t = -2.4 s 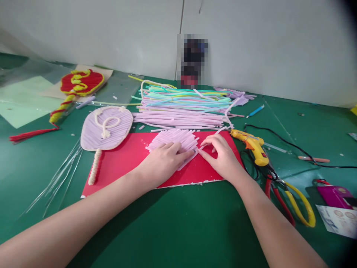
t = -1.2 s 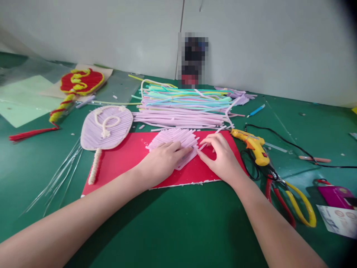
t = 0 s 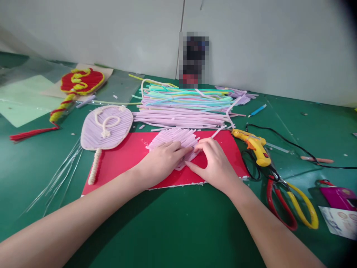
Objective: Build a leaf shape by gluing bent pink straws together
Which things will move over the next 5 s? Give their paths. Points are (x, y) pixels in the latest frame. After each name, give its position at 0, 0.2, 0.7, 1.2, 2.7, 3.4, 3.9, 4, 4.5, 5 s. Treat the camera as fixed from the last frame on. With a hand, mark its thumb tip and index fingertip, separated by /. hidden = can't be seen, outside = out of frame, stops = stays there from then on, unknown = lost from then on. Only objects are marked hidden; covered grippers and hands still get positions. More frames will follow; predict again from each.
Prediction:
left hand: (182, 159)/(190, 151) (182, 159)/(190, 151) (181, 156)/(192, 149) (193, 227)/(208, 214) (178, 185)/(183, 175) (187, 201)/(190, 185) (185, 199)/(188, 182) stops
right hand: (190, 161)/(195, 153) (192, 160)/(197, 153) (195, 155)/(197, 154) (204, 150)/(198, 153) (188, 159)/(188, 161) (191, 158)/(185, 159) stops

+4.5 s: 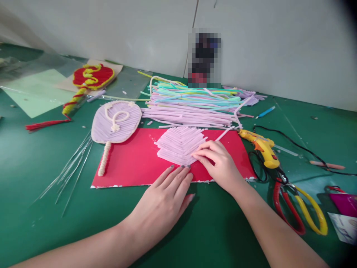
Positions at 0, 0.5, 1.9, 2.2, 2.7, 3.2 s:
left hand: (191, 193)/(194, 178) (192, 195)/(195, 179) (162, 147)/(164, 148) (165, 152)/(168, 154) (164, 152)/(167, 154) (162, 150)/(166, 152)
right hand: (198, 156)/(193, 157) (198, 156)/(192, 157) (193, 145)/(194, 147) (178, 139)/(183, 141) (185, 130)/(191, 136) (175, 116)/(182, 126)

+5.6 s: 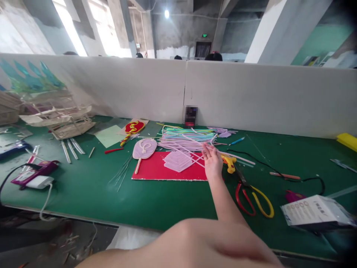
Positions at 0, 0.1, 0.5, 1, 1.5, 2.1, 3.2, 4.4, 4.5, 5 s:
long pink fuzzy straw (pipe cleaner): (215, 152) (214, 151) (205, 150) (198, 153) (190, 158) (186, 161) (199, 154) (201, 153) (201, 153) (197, 154)
right hand: (214, 148)/(210, 148) (214, 148)/(210, 148) (204, 149)/(202, 153) (190, 153)/(192, 154) (184, 158)/(183, 160) (186, 157)/(187, 160) (202, 149)/(203, 153) (202, 150)/(204, 153) (203, 150)/(204, 153) (197, 151)/(199, 154)

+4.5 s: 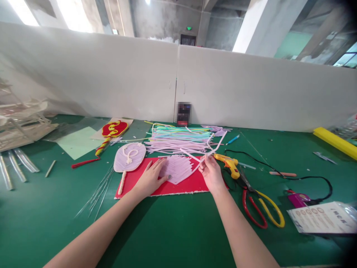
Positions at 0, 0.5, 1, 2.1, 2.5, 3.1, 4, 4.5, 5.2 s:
long pink fuzzy straw (pipe cleaner): (203, 161) (198, 161) (186, 171) (185, 173) (180, 172) (179, 184) (179, 187) (178, 185) (180, 201)
left hand: (168, 176)/(167, 160) (150, 161)/(154, 157) (174, 182)/(175, 181) (168, 178)/(169, 180) (170, 180)/(172, 181) (174, 186)/(176, 187) (174, 186)/(176, 188) (175, 186)/(176, 188) (177, 203)/(180, 207)
right hand: (205, 157)/(206, 159) (199, 159)/(200, 161) (182, 173)/(185, 174) (179, 173)/(181, 175) (180, 177)/(181, 175) (180, 186)/(178, 186) (182, 187)/(181, 188) (184, 183)/(184, 189) (182, 199)/(182, 202)

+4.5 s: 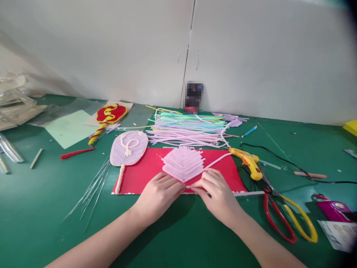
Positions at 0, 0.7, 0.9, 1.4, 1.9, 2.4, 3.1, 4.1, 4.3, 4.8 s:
long pink fuzzy straw (pipe cleaner): (189, 187) (191, 208) (191, 210) (188, 186) (193, 176) (192, 177) (190, 179) (189, 188) (188, 186) (188, 190)
left hand: (184, 189)/(185, 190) (187, 211)/(190, 215) (187, 210)/(190, 216) (181, 186)/(187, 178) (191, 202)/(194, 179) (189, 199)/(192, 178) (192, 209)/(190, 178) (184, 191)/(184, 191) (181, 187)/(182, 189) (185, 192)/(185, 192)
right hand: (196, 185)/(195, 192) (194, 205)/(193, 208) (194, 207)/(193, 209) (195, 185)/(192, 187) (193, 182)/(190, 188) (190, 182)/(188, 186) (193, 177)/(192, 177) (196, 185)/(194, 190) (196, 186)/(193, 190) (193, 190)/(189, 192)

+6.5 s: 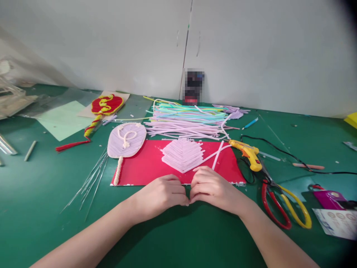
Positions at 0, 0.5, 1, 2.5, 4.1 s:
long pink fuzzy straw (pipe cleaner): (189, 203) (188, 203) (191, 175) (189, 171) (200, 165)
left hand: (186, 202)/(186, 208) (186, 204)/(183, 212) (185, 190)/(192, 177) (184, 187)/(187, 170) (188, 202)/(193, 175)
right hand: (191, 199)/(193, 202) (193, 199)/(190, 201) (198, 175)/(191, 178) (192, 172)/(186, 173) (213, 154)/(211, 154)

